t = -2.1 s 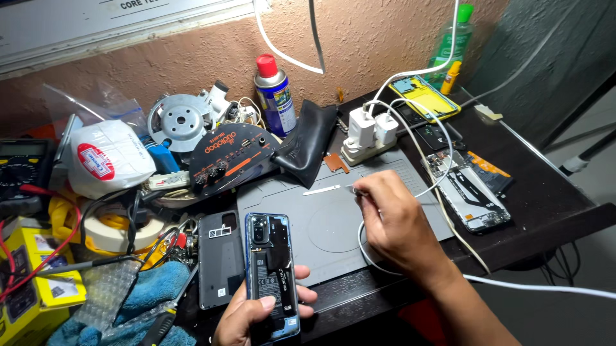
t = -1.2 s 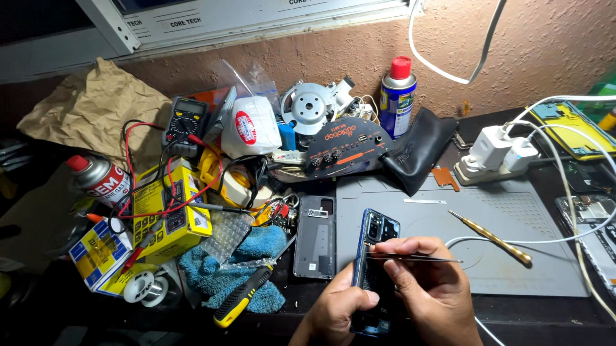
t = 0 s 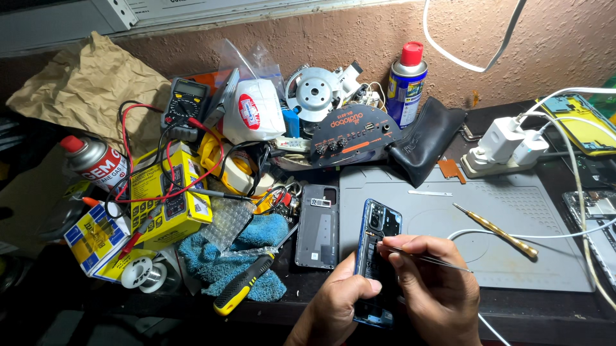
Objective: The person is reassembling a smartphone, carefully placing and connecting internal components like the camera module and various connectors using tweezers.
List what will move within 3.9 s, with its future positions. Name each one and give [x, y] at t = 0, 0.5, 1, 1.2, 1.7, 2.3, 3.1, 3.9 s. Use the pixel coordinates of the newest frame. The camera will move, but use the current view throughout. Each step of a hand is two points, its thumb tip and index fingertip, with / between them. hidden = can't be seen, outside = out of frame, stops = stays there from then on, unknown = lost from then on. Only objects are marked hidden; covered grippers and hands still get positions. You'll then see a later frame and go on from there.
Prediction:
metal tweezers: [425, 259] [423, 264] [404, 266] [400, 256] hidden hidden hidden hidden
left hand: [375, 286]/[397, 248] [374, 288]/[400, 253] [374, 287]/[396, 262] [373, 290]/[396, 259] [374, 288]/[397, 260] [375, 286]/[396, 266] [377, 286]/[396, 260] [376, 289]/[401, 252]
right hand: [395, 261]/[405, 250] [400, 268]/[408, 260] [403, 273]/[397, 265] [408, 265]/[389, 243] [390, 261]/[376, 246] [391, 257]/[377, 246] stops

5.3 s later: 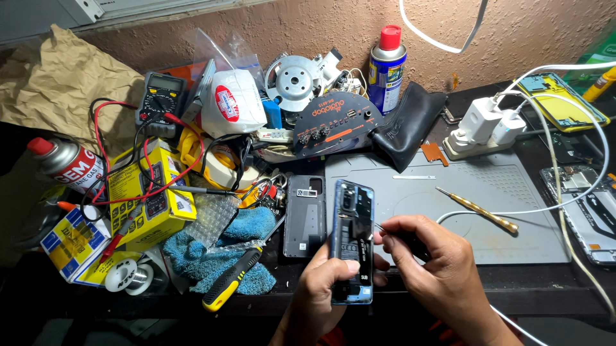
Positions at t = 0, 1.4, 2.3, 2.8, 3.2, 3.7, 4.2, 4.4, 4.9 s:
opened blue smartphone: [352, 243] [346, 253] [330, 241] [359, 242] [369, 245] [362, 242] stops
metal tweezers: [397, 237] [376, 208] hidden hidden hidden [359, 246] [356, 243] [354, 243] [351, 244]
left hand: [354, 266]/[379, 239] [333, 274]/[375, 238] [316, 226]/[341, 219] [274, 229]/[344, 211] [311, 230]/[358, 214] [315, 237]/[356, 211] stops
right hand: [387, 239]/[383, 231] [429, 185]/[426, 191] [367, 243]/[361, 237] [401, 213]/[388, 208] [417, 194]/[401, 176] [364, 252]/[356, 240] [365, 251]/[355, 239] stops

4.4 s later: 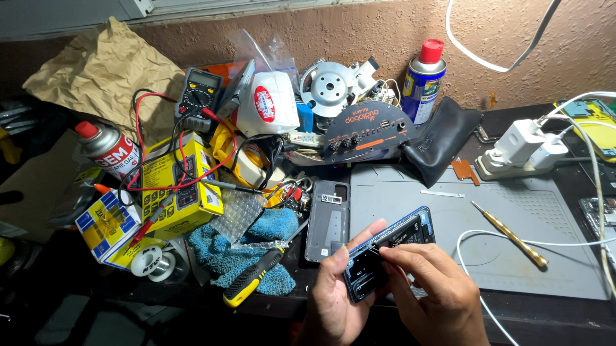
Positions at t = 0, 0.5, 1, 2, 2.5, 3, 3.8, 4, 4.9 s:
right hand: [392, 263]/[382, 253] [390, 264]/[380, 251] [392, 263]/[380, 253] [397, 263]/[387, 251] [401, 261]/[390, 254] [400, 263]/[391, 258] [402, 267]/[394, 259] [399, 266]/[391, 254] [403, 265]/[391, 259]

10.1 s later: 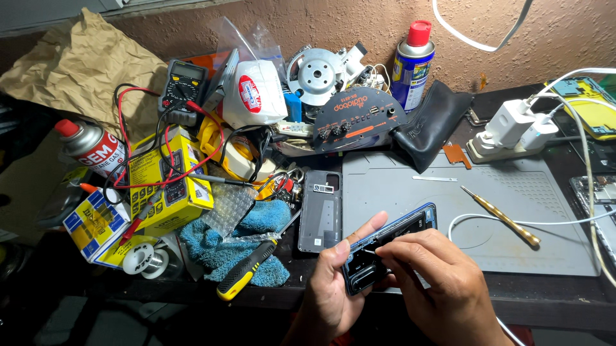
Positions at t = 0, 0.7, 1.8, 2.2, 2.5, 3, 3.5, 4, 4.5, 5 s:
opened blue smartphone: [389, 249] [388, 248] [387, 246] [365, 240] [387, 246] [389, 250] stops
metal tweezers: [378, 254] [381, 250] [434, 245] [474, 243] [467, 250] [479, 250] [470, 266] [461, 274] [457, 265] [379, 268]
left hand: [344, 241]/[385, 216] [345, 242]/[385, 215] [357, 223]/[367, 215] [329, 222]/[335, 212] [368, 235]/[352, 211] [387, 279]/[355, 241] [428, 255]/[425, 255] [415, 264]/[411, 273] [303, 275]/[295, 272] [324, 258]/[339, 245]
right hand: [390, 258]/[380, 251] [388, 254]/[379, 244] [428, 253]/[419, 239] [477, 254]/[473, 243] [458, 258]/[455, 247] [469, 254]/[465, 242] [450, 272]/[442, 263] [446, 282]/[433, 278] [447, 275]/[441, 266] [392, 288]/[377, 276]

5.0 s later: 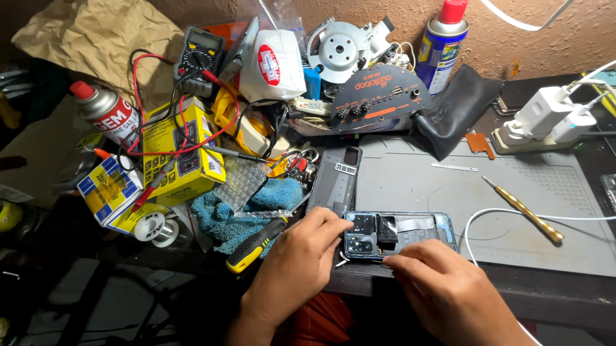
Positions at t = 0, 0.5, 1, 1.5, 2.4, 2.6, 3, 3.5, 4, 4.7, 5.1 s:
right hand: [402, 275]/[388, 261] [383, 264]/[371, 258] [378, 263]/[366, 260] [381, 259]/[365, 259] [380, 259]/[366, 260] [384, 257]/[368, 260] [384, 257]/[372, 256] [384, 256]/[376, 254] [382, 259]/[368, 258] [373, 261]/[360, 257] [374, 258]/[360, 257]

